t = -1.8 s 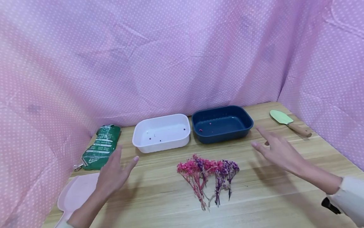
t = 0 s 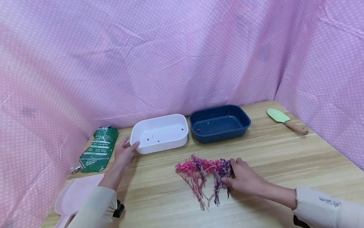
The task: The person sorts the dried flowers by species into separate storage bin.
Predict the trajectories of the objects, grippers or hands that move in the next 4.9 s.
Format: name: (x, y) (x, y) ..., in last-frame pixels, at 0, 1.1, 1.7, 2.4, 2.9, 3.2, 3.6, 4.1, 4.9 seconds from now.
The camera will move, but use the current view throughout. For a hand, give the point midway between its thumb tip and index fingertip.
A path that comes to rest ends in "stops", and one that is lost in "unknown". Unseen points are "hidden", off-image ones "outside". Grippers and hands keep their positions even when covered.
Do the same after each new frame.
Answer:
purple dried flower sprig: (227, 170) (230, 162) (223, 142) (188, 108) (177, 114) (171, 119) (156, 140) stops
right hand: (226, 172) (236, 173) (224, 151) (188, 116) (177, 120) (174, 123) (178, 124) (213, 136) (238, 161)

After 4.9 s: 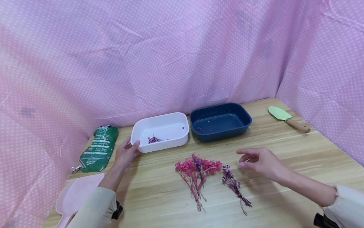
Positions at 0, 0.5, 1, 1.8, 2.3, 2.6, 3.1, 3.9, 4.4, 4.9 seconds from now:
long purple dried flower sprig: (233, 184) (232, 183) (233, 180) (231, 158) (208, 135) (197, 128) (183, 114) (174, 119) (168, 133) (168, 133)
right hand: (237, 160) (233, 189) (235, 188) (227, 159) (206, 138) (195, 129) (180, 117) (172, 121) (175, 122) (204, 140)

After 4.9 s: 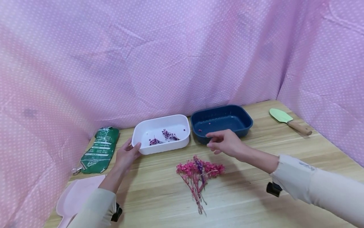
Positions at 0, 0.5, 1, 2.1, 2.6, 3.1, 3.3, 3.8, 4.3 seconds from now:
small purple dried flower sprig: (199, 166) (199, 166) (199, 166) (196, 161) (194, 151) (189, 122) (187, 117) (178, 118) (173, 136)
right hand: (206, 142) (210, 151) (201, 163) (195, 164) (196, 154) (190, 127) (187, 119) (177, 119) (173, 124)

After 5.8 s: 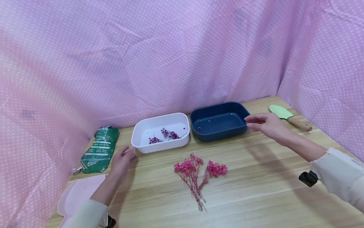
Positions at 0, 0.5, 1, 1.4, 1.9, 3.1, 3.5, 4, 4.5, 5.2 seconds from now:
pink dried flower sprig: (185, 172) (185, 172) (185, 172) (185, 172) (185, 172) (192, 176) (188, 172) (187, 188) (198, 168) (195, 143)
left hand: (126, 147) (139, 155) (153, 165) (155, 167) (159, 168) (185, 185) (185, 180) (194, 184) (197, 178) (197, 153)
right hand: (247, 123) (254, 118) (251, 114) (249, 115) stops

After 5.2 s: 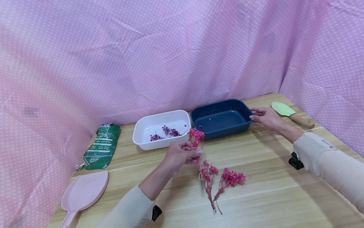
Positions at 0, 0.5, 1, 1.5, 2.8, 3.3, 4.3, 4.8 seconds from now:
pink dried flower sprig: (196, 141) (198, 127) (200, 115) (208, 118) (211, 120) stops
pale pink dried flower sprig: (208, 176) (208, 176) (208, 176) (208, 176) (208, 176) (205, 176) (201, 146) (199, 127)
left hand: (198, 151) (200, 132) (202, 117) (205, 115) (198, 175) (203, 189) (204, 159) (205, 138)

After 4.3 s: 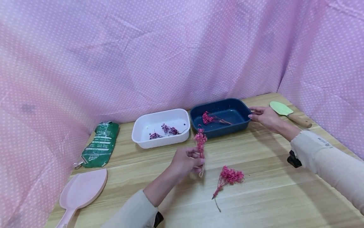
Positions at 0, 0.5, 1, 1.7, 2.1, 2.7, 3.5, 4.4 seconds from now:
pale pink dried flower sprig: (201, 144) (199, 126) (199, 119) (204, 118) (201, 121) stops
pink dried flower sprig: (229, 178) (229, 178) (229, 178) (229, 178) (229, 178) (229, 178) (231, 181) (213, 162)
left hand: (204, 158) (204, 137) (206, 126) (204, 116) (203, 130) (201, 171) (218, 193) (210, 181)

